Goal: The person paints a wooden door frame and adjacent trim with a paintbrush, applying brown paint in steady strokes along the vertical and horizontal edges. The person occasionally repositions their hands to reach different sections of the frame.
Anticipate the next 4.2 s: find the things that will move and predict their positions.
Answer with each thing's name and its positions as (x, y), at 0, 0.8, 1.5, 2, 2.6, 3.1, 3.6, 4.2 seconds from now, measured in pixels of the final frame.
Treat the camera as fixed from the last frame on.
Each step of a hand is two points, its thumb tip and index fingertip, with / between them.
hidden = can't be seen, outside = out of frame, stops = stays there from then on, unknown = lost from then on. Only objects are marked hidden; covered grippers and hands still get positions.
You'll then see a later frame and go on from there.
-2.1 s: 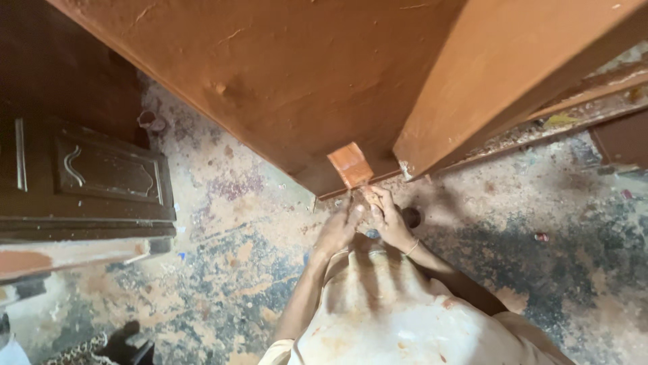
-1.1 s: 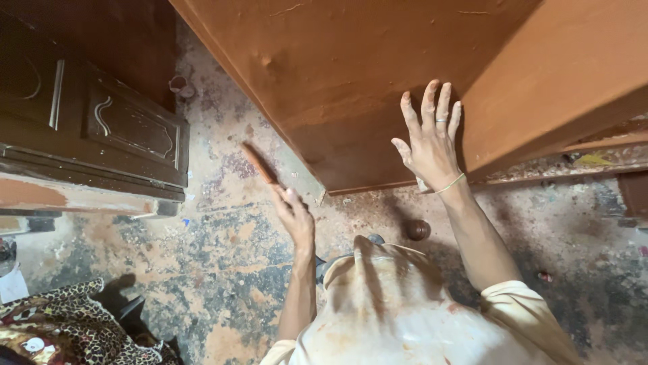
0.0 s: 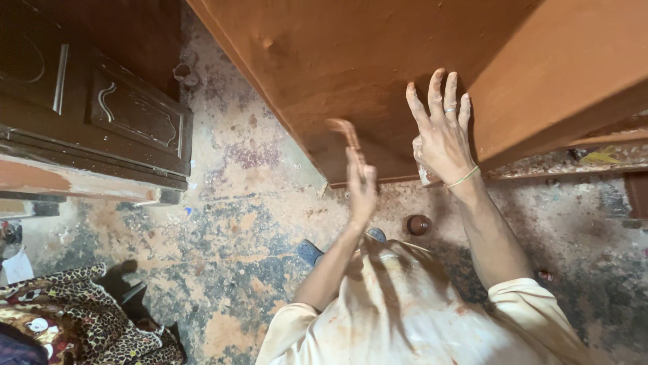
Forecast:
wide paintbrush coated in brown paint: (353, 145) (274, 132) (314, 151) (329, 153) (344, 120) (357, 176) (370, 114) (375, 178)
left hand: (370, 167)/(348, 146) (299, 161)/(271, 142) (318, 179)/(298, 152) (337, 173)/(325, 155) (350, 167)/(331, 134) (364, 186)/(363, 170) (372, 163)/(383, 153) (381, 185)/(385, 184)

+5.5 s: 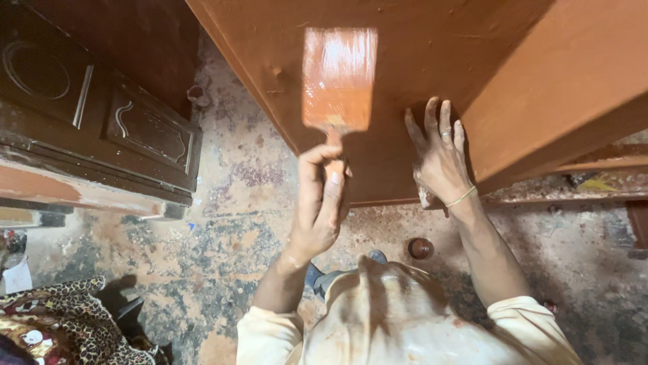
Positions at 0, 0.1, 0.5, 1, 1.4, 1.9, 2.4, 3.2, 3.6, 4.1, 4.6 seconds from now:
wide paintbrush coated in brown paint: (336, 112) (323, 92) (329, 192) (250, 102) (315, 191) (258, 109) (306, 159) (318, 120) (331, 154) (359, 114) (358, 134)
left hand: (335, 178)/(335, 156) (326, 159)/(326, 139) (330, 205)/(333, 200) (261, 167)/(257, 142) (315, 204)/(320, 197) (269, 170)/(266, 144) (312, 187)/(313, 174) (324, 156)/(326, 143) (336, 192)/(340, 179) (359, 150)/(360, 136) (353, 180)/(359, 164)
right hand: (420, 160)/(409, 111) (420, 160)/(410, 113) (423, 159)/(411, 111) (420, 156)/(410, 108) (420, 160)/(410, 112) (419, 160)/(407, 112) (420, 160)/(408, 112) (419, 158)/(406, 111) (420, 159)/(405, 113) (420, 157)/(413, 121) (420, 160)/(415, 140)

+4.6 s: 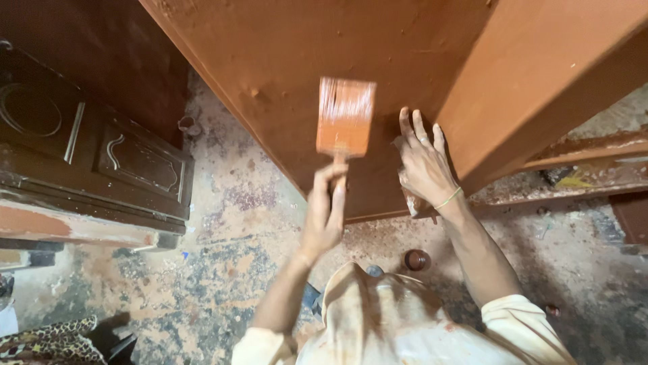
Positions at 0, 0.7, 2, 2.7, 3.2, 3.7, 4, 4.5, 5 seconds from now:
wide paintbrush coated in brown paint: (342, 142) (360, 131) (364, 182) (362, 103) (358, 200) (336, 135) (354, 196) (328, 155) (325, 200)
left hand: (341, 185)/(345, 170) (354, 172)/(358, 156) (363, 202)/(366, 200) (356, 158)/(360, 148) (360, 214)/(363, 213) (338, 179)/(327, 157) (353, 212)/(355, 212) (329, 203)/(322, 177) (330, 221)/(323, 208)
right hand: (404, 164)/(398, 145) (404, 166)/(400, 150) (406, 164)/(404, 154) (405, 165)/(401, 154) (403, 169)/(401, 158) (403, 166)/(400, 155) (400, 166)/(399, 158) stops

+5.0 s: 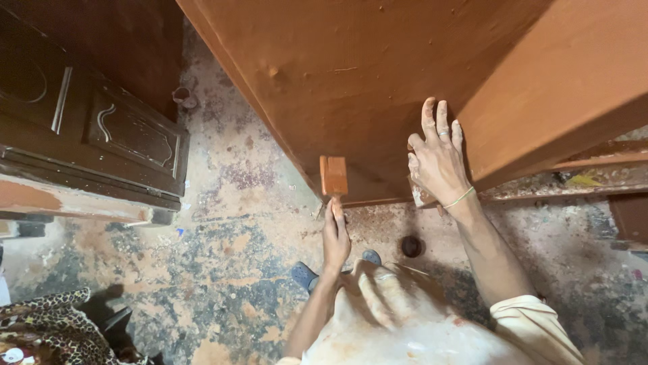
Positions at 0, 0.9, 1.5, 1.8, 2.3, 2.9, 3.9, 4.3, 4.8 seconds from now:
wide paintbrush coated in brown paint: (334, 188) (324, 195) (318, 115) (349, 198) (355, 98) (362, 178) (350, 188) (417, 182) (327, 199)
left hand: (339, 209)/(332, 195) (329, 219)/(318, 197) (326, 157)/(309, 127) (350, 221)/(341, 201) (352, 153)/(341, 125) (361, 208)/(354, 188) (345, 219)/(337, 203) (388, 231)/(383, 202) (298, 175)/(279, 145)
right hand: (411, 158)/(416, 149) (407, 159)/(417, 149) (410, 161)/(418, 148) (410, 160)/(419, 148) (410, 161)/(417, 149) (416, 160)/(419, 152) (403, 174)/(405, 166) (403, 202)/(394, 201) (328, 211)/(327, 214)

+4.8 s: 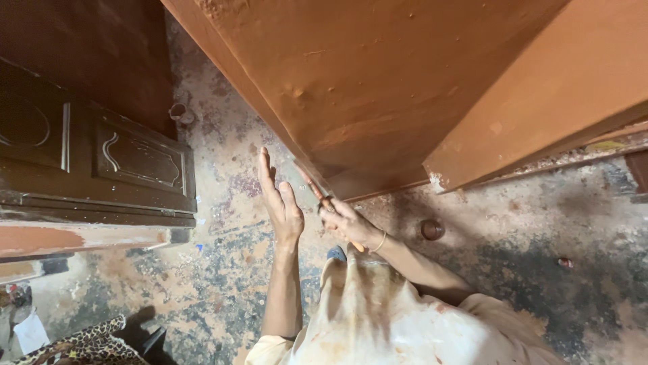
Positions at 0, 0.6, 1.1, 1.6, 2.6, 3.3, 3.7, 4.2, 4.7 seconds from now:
wide paintbrush coated in brown paint: (322, 198) (409, 165) (418, 176) (474, 124) (404, 173) (403, 116) (373, 186) (355, 133) (359, 175)
left hand: (285, 180)/(262, 153) (322, 173)/(299, 141) (325, 171)/(303, 141) (325, 173)/(302, 145) (321, 170)/(297, 143) (316, 168)/(300, 139) (309, 170)/(296, 143) (308, 172)/(297, 142) (311, 175)/(303, 147)
right hand: (325, 209)/(325, 212) (410, 175)/(400, 180) (408, 187)/(407, 185) (463, 142)/(475, 140) (402, 188)/(408, 181) (403, 154)/(405, 148) (373, 201)/(374, 193) (358, 169)/(362, 160) (358, 195)/(358, 186)

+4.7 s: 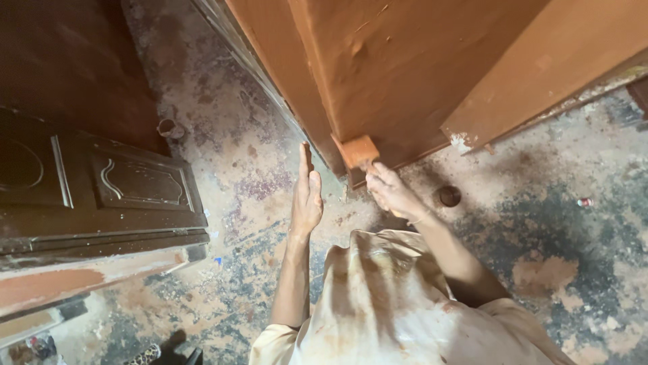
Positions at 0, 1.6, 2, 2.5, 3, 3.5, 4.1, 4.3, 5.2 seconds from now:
wide paintbrush coated in brown paint: (363, 160) (493, 152) (540, 119) outside (586, 109) (545, 118) outside (561, 97) outside
left hand: (315, 171)/(300, 144) (469, 135)/(456, 96) (483, 117)/(469, 78) (504, 102)/(486, 62) (502, 95)/(479, 62) (491, 96)/(466, 66) (490, 95)/(469, 66) (496, 97)/(477, 68) (466, 119)/(462, 87)
right hand: (366, 180)/(365, 171) (493, 181)/(492, 164) (543, 153)/(548, 130) outside (583, 137)/(576, 129) (565, 149)/(554, 150) outside (564, 131)/(564, 124) (597, 149)/(637, 114)

